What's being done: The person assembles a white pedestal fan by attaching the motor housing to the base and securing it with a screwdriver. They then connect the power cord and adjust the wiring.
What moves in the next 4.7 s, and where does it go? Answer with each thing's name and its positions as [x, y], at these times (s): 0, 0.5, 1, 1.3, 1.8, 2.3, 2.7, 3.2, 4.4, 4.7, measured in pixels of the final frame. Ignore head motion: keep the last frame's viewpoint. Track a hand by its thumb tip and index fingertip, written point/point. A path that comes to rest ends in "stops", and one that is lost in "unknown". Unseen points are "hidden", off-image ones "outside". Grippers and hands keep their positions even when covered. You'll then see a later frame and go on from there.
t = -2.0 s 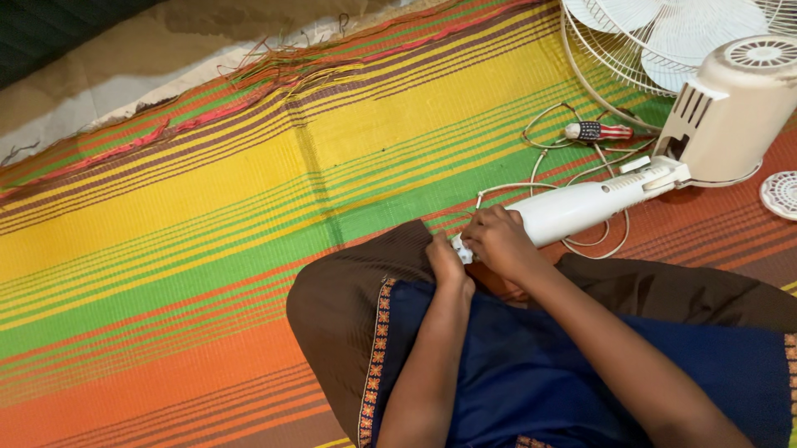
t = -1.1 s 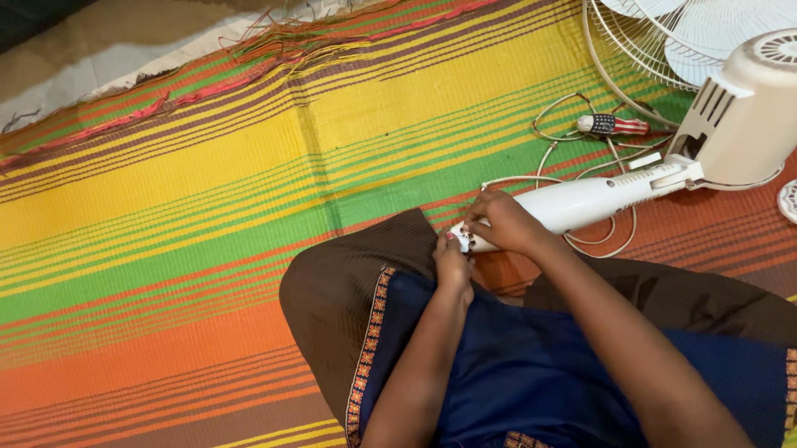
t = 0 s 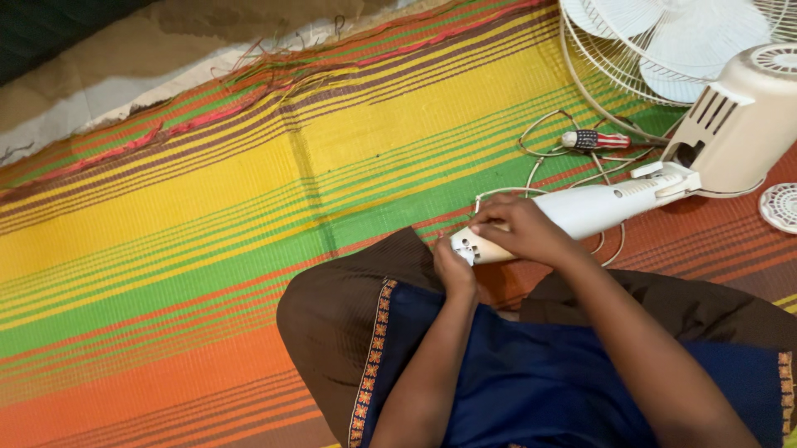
white fan stand column with motor housing: [626, 198] [636, 190] [630, 190] [620, 186] [594, 186] stops
screwdriver with stars-and-stripes handle: [599, 141] [599, 141] [599, 141] [590, 146] [643, 111] [796, 249] outside [759, 248] [768, 242] [765, 243]
left hand: [442, 238]/[457, 237] [455, 213]/[459, 214] [466, 218]/[455, 201] [463, 216]/[453, 201] [446, 209]/[446, 207] [447, 221]/[444, 205] stops
right hand: [475, 233]/[475, 225] [611, 257]/[609, 252] [621, 169]/[625, 157] [566, 155]/[564, 136] [611, 123]/[625, 88] outside outside [748, 270]/outside [755, 267]/outside [755, 266]/outside

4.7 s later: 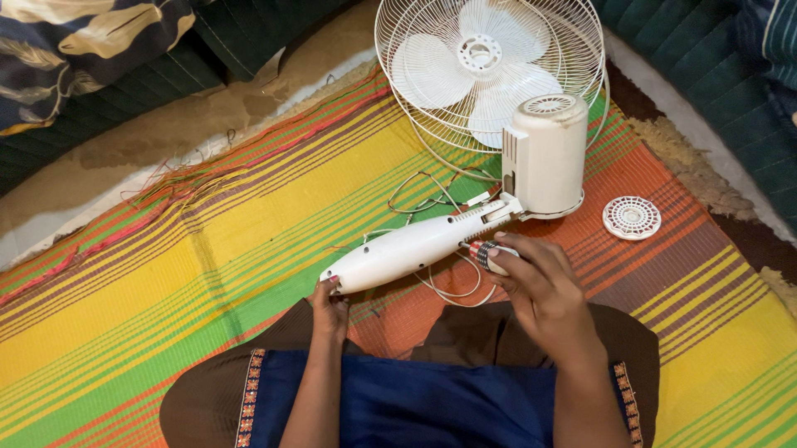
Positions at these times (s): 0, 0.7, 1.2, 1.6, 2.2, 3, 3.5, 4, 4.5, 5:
screwdriver with stars-and-stripes handle: [484, 254] [496, 250] [469, 250] [473, 247] [468, 247] [454, 250] [466, 246] [473, 250] stops
left hand: [333, 278]/[335, 268] [335, 276]/[340, 272] [339, 276]/[333, 273] [450, 279]/[437, 249] [483, 264]/[474, 230] [454, 267]/[467, 236] [486, 265]/[493, 237] [438, 276]/[423, 223] [406, 279]/[387, 236] [404, 278]/[388, 236]
right hand: [492, 273]/[498, 250] [477, 258]/[503, 225] [462, 264]/[486, 233] [454, 254]/[485, 226] [475, 266]/[478, 221] [468, 264]/[474, 228] [473, 259]/[488, 221] [463, 265]/[473, 232] [476, 265]/[502, 233] [473, 263]/[493, 236]

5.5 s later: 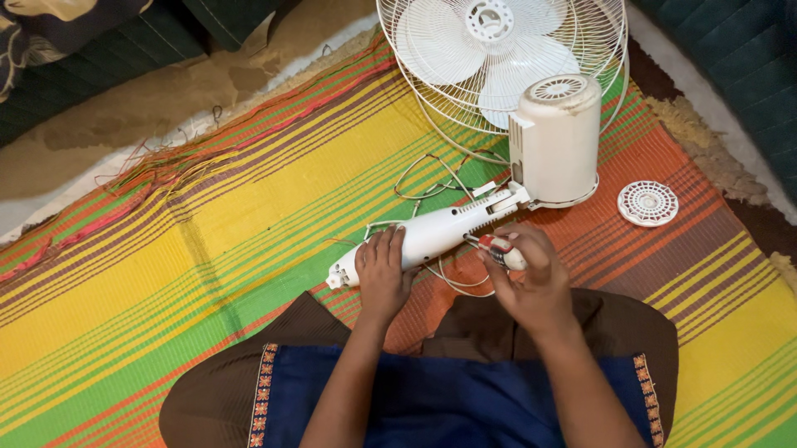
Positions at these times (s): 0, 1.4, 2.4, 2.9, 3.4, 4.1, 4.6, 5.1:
screwdriver with stars-and-stripes handle: [496, 248] [488, 249] [475, 253] stops
left hand: [416, 272]/[400, 230] [531, 259]/[505, 246] [496, 236]/[488, 251] [504, 239]/[496, 253] [506, 232]/[491, 229] [501, 254]/[500, 245] [500, 262]/[497, 253] [498, 264]/[499, 256]
right hand: [481, 253]/[512, 238] [472, 253]/[484, 233] [465, 250]/[471, 241] [468, 250]/[469, 245] [460, 254]/[466, 242] [468, 261]/[476, 239] [469, 256]/[472, 248] [463, 255]/[463, 253]

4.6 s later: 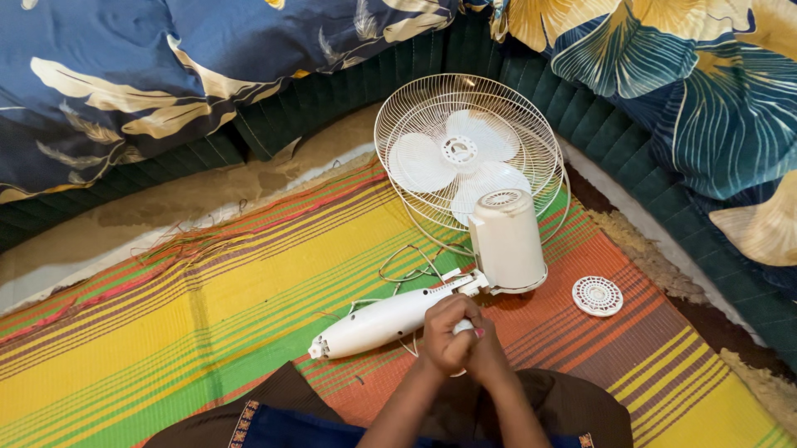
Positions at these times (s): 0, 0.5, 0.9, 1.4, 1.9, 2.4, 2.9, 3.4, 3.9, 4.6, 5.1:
screwdriver with stars-and-stripes handle: [460, 325] [459, 327] [449, 315] [452, 326] [451, 318] [445, 322] [445, 327] [452, 334] [459, 343] [454, 342] [449, 337]
left hand: [472, 331]/[470, 323] [469, 332]/[470, 325] [458, 336]/[448, 296] [398, 352]/[376, 310] [396, 350]/[377, 310] [398, 351]/[376, 308] [395, 353]/[375, 309] stops
right hand: [453, 330]/[456, 322] [447, 329]/[448, 327] [447, 330]/[449, 304] [447, 340]/[438, 314] [437, 319]/[457, 309] [433, 326]/[447, 309] [444, 331]/[440, 313] [440, 344]/[441, 322] [462, 361]/[461, 327] [457, 361]/[454, 336] [451, 352]/[449, 331]

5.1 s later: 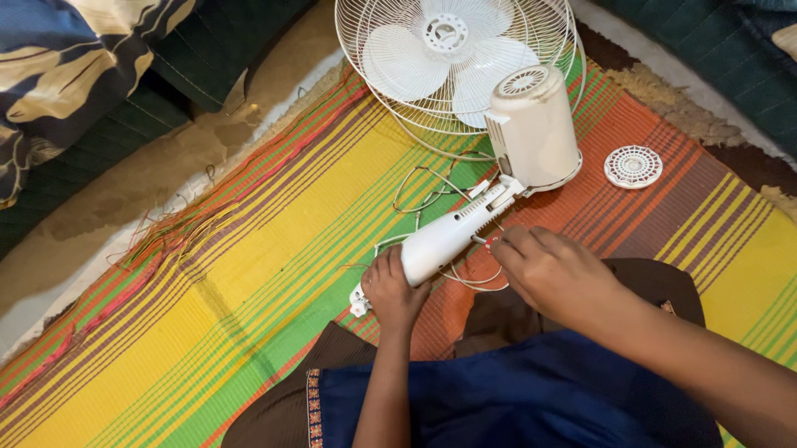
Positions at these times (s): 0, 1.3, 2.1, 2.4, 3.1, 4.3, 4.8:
screwdriver with stars-and-stripes handle: [504, 253] [497, 255] [482, 268] [479, 272] [478, 252] [476, 243] [477, 240]
left hand: [426, 281]/[398, 244] [426, 281]/[398, 244] [475, 271]/[472, 245] [470, 267]/[473, 244] [468, 256]/[471, 234] [474, 254]/[474, 226] [473, 251]/[464, 227]
right hand: [510, 268]/[504, 246] [500, 267]/[498, 253] [468, 277]/[484, 273] [475, 294]/[466, 253] [467, 270]/[493, 233] [478, 259]/[481, 229] [467, 252]/[494, 233]

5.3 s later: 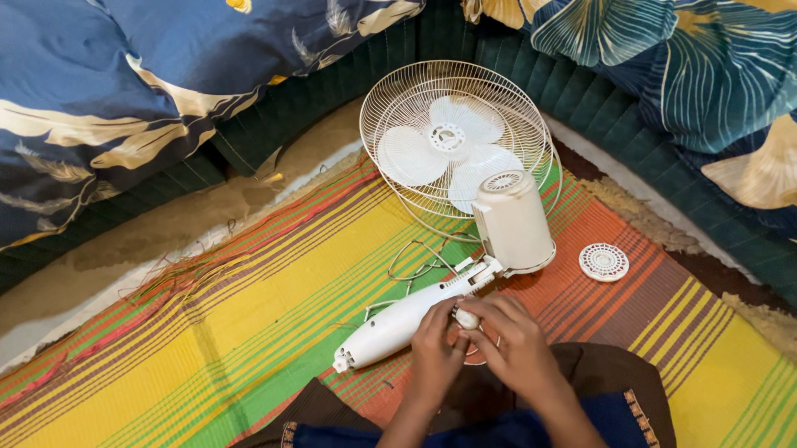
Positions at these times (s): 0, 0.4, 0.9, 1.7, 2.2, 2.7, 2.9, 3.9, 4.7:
screwdriver with stars-and-stripes handle: [461, 315] [469, 315] [466, 324] stops
left hand: [464, 328]/[455, 297] [467, 324]/[457, 301] [474, 334]/[463, 304] [475, 336]/[461, 305] [476, 334]/[471, 306] [474, 331]/[466, 306] [476, 330]/[469, 308] [463, 333]/[471, 305] [473, 335]/[469, 301]
right hand: [466, 330]/[464, 298] [462, 329]/[478, 302] [473, 339]/[471, 310] [476, 340]/[479, 311] [479, 343]/[474, 314] [471, 337]/[487, 313] [479, 344]/[474, 316] [475, 344]/[476, 318] [473, 343]/[468, 319]

